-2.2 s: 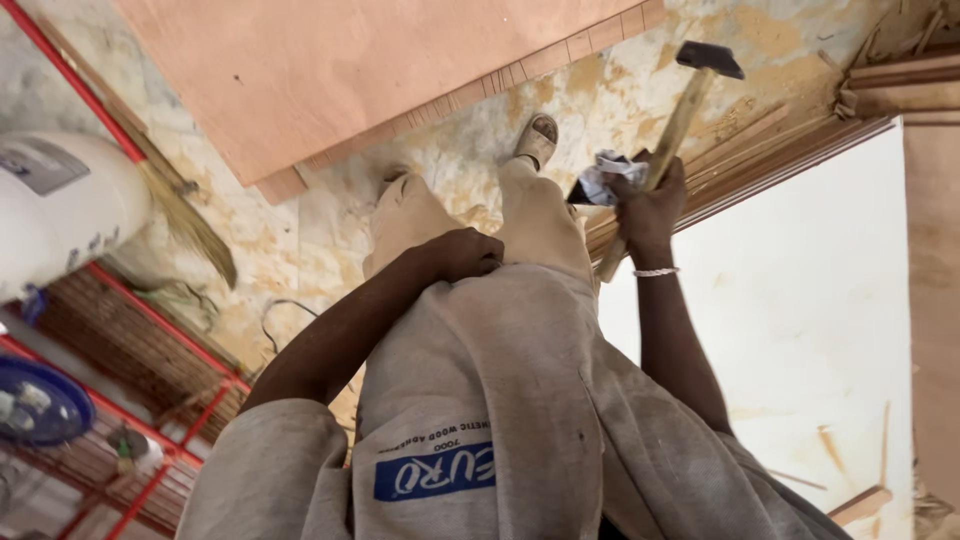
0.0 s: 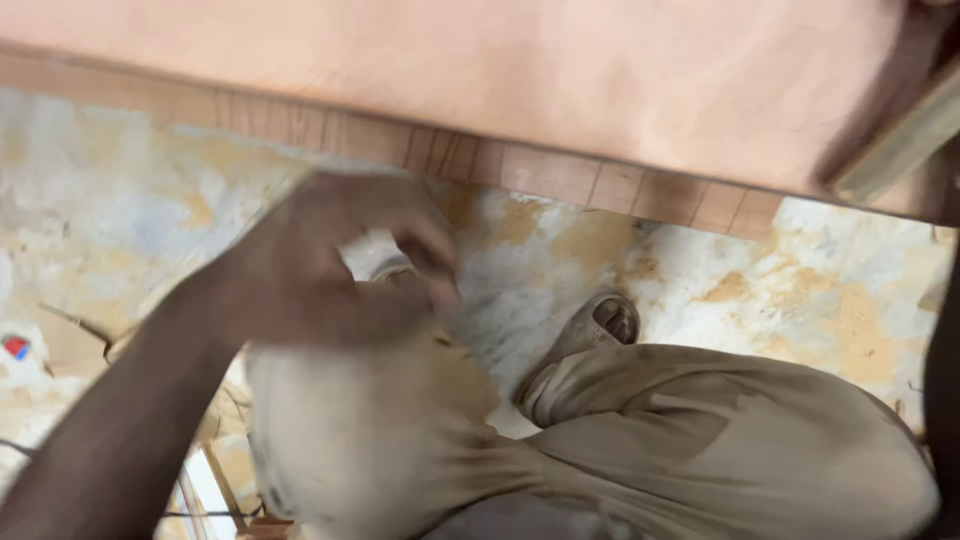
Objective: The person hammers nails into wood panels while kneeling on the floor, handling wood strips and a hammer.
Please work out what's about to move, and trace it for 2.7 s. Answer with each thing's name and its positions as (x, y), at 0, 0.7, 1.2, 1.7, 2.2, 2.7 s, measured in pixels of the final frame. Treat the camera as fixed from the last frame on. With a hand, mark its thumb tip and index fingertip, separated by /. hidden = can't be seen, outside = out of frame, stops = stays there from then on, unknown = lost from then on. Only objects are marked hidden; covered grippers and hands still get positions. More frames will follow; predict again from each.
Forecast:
wooden-handled hammer: (922, 127) (824, 229) outside outside outside outside
crumpled black-and-white nail packet: hidden hidden (735, 150) outside outside outside
right hand: (865, 33)/outside (846, 62)/(872, 9) (823, 68)/outside (806, 97)/(904, 13) (758, 99)/(848, 11) (765, 48)/outside

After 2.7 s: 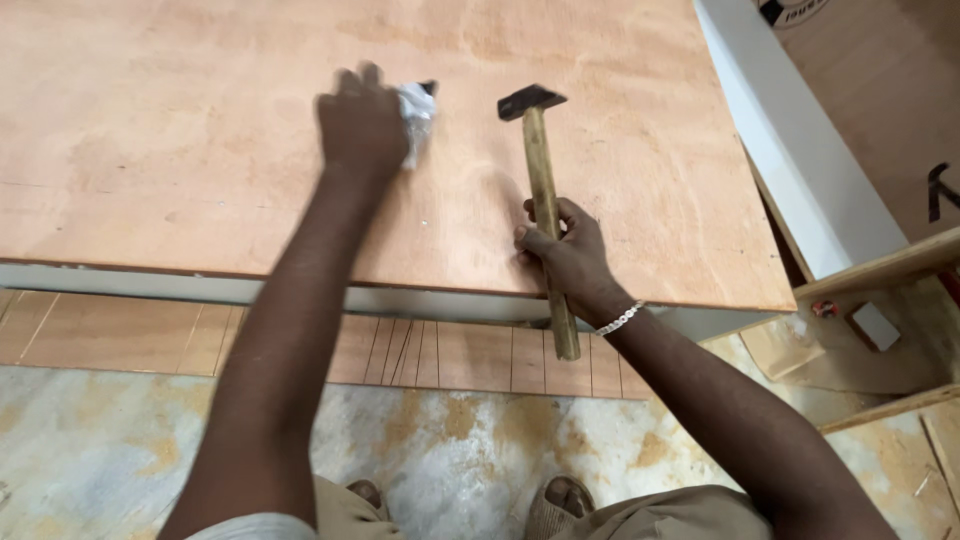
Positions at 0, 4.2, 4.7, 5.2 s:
wooden-handled hammer: (543, 195) (703, 271) (629, 274) (664, 279)
left hand: (396, 109)/(390, 105) (501, 267)/(512, 254) (498, 266)/(515, 243) (496, 277)/(522, 232)
right hand: (521, 231)/(528, 211) (657, 322)/(669, 262) (652, 340)/(661, 281) (708, 325)/(704, 324)

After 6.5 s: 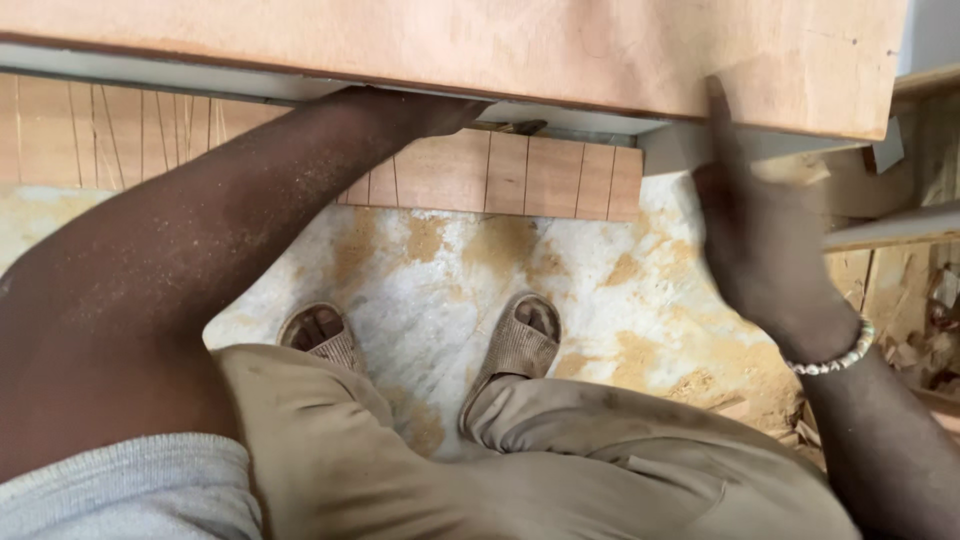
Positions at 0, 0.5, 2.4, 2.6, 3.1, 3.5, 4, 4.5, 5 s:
wooden-handled hammer: (693, 75) (706, 62) outside outside outside outside outside outside outside
left hand: (422, 38)/(484, 25) (487, 93)/(498, 65) (442, 27)/outside (428, 29)/outside (344, 58)/(357, 31) (330, 93)/(340, 60) (264, 129)/(277, 99) (289, 158)/(265, 92) (304, 157)/(260, 89)
right hand: (701, 191)/(741, 90) (753, 199)/(777, 134) outside outside outside outside outside outside outside

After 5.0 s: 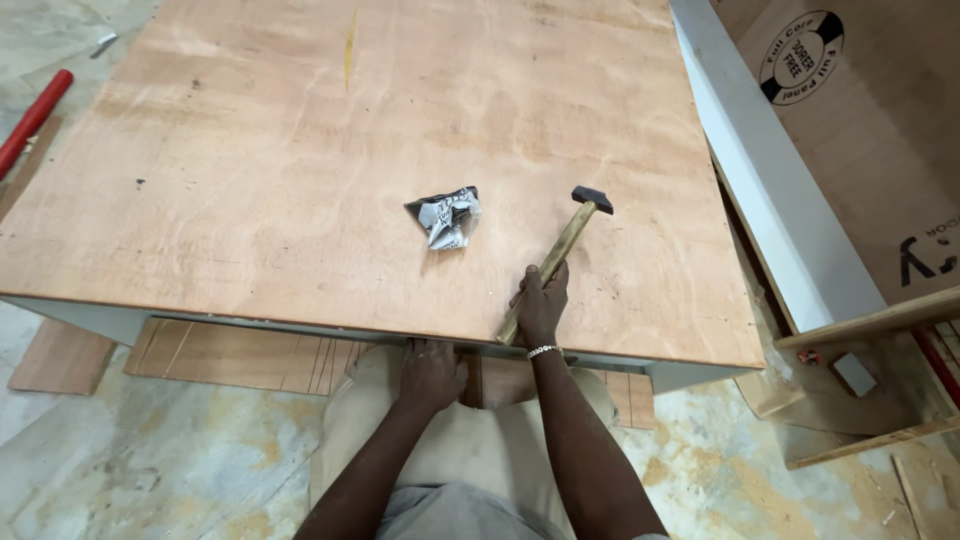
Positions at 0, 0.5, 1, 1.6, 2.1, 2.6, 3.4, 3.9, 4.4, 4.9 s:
wooden-handled hammer: (557, 255) (562, 256) (557, 240) (561, 242) (546, 277) (491, 281) (494, 283) (511, 318) (490, 336) (496, 338)
small steel nail: hidden hidden hidden hidden hidden (438, 244) (423, 248) (422, 258) (425, 267) (424, 269)
left hand: (461, 367)/(446, 339) (468, 273)/(466, 269) unknown
right hand: (529, 267)/(544, 257) (535, 269)/(550, 257) (525, 260)/(554, 246) (527, 262)/(551, 249) (518, 292)/(528, 287) (471, 308)/(488, 282) (476, 303)/(494, 276) (482, 382)/(486, 373) (466, 400)/(472, 385) (465, 403)/(476, 389)

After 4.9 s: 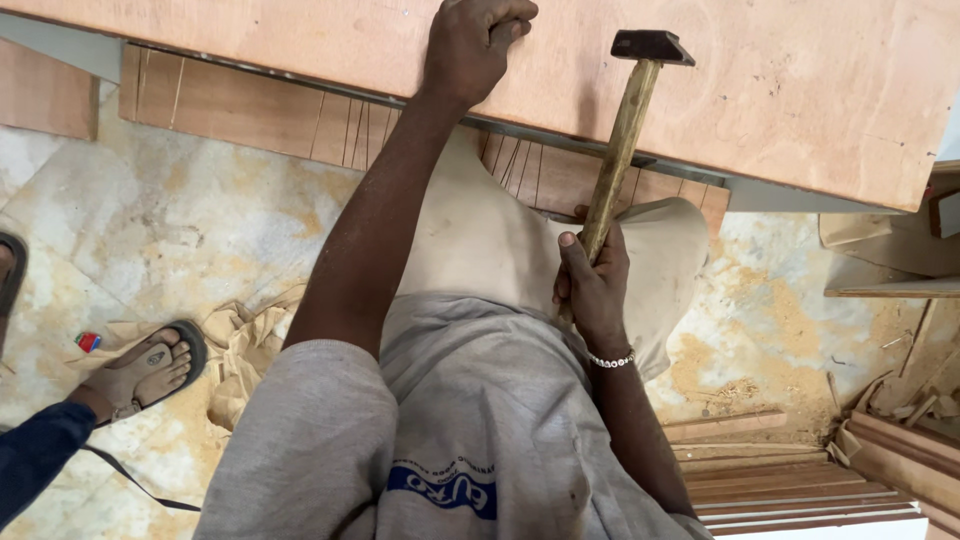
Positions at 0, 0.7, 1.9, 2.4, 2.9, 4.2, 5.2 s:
wooden-handled hammer: (619, 150) (604, 146) (591, 79) (615, 57) (655, 71) (701, 45) (566, 92)
small steel nail: (526, 21) (521, 25) (509, 45) stops
left hand: (518, 21)/(528, 8) (520, 33)/(521, 6) (501, 31)/outside (457, 13)/outside (454, 13)/outside outside (443, 6)/outside
right hand: (564, 232)/(575, 212) (567, 231)/(584, 199) (584, 215)/(620, 136) (609, 213)/(640, 133) (618, 227)/(666, 154) (614, 219)/(677, 165) (572, 196)/(593, 185)

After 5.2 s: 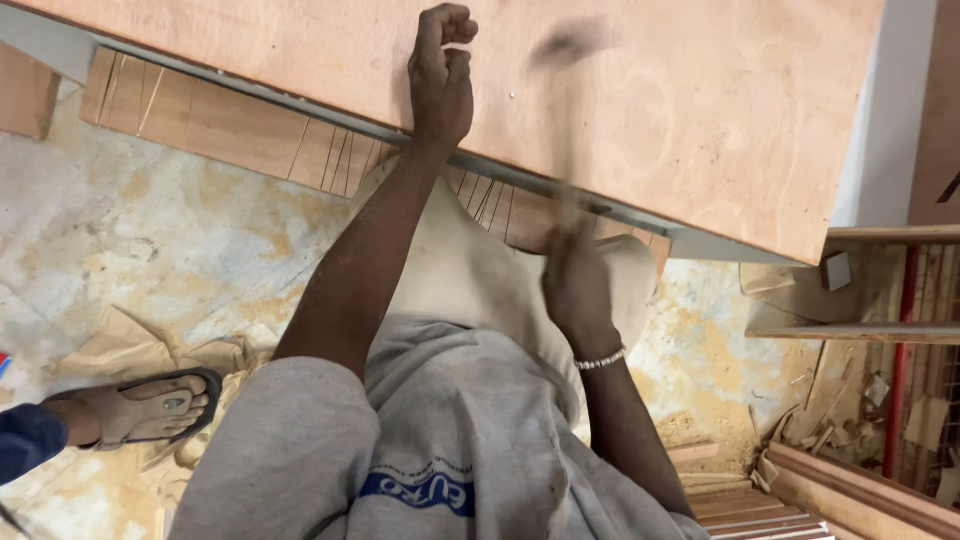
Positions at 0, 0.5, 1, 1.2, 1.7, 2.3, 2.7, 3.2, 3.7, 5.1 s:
wooden-handled hammer: (567, 143) (566, 152) (584, 144) (645, 92) (695, 64) (689, 67) (684, 73) (421, 120) (259, 88) (387, 140)
small steel nail: hidden hidden hidden hidden hidden hidden (453, 178) (258, 179) (161, 68) hidden
left hand: (456, 56)/(464, 15) (455, 51)/(465, 15) (514, 48)/(518, 27) outside outside outside (442, 167)/(434, 177) (243, 156)/(256, 157) (146, 64)/(145, 47) outside/(262, 4)
right hand: (566, 231)/(584, 222) (567, 233)/(590, 229) (583, 204)/(592, 221) (617, 134)/(612, 158) (640, 119)/(630, 128) (628, 128)/(623, 134) (626, 124)/(628, 132) (390, 193)/(399, 189) (271, 188)/(301, 165) (350, 217)/(373, 205)

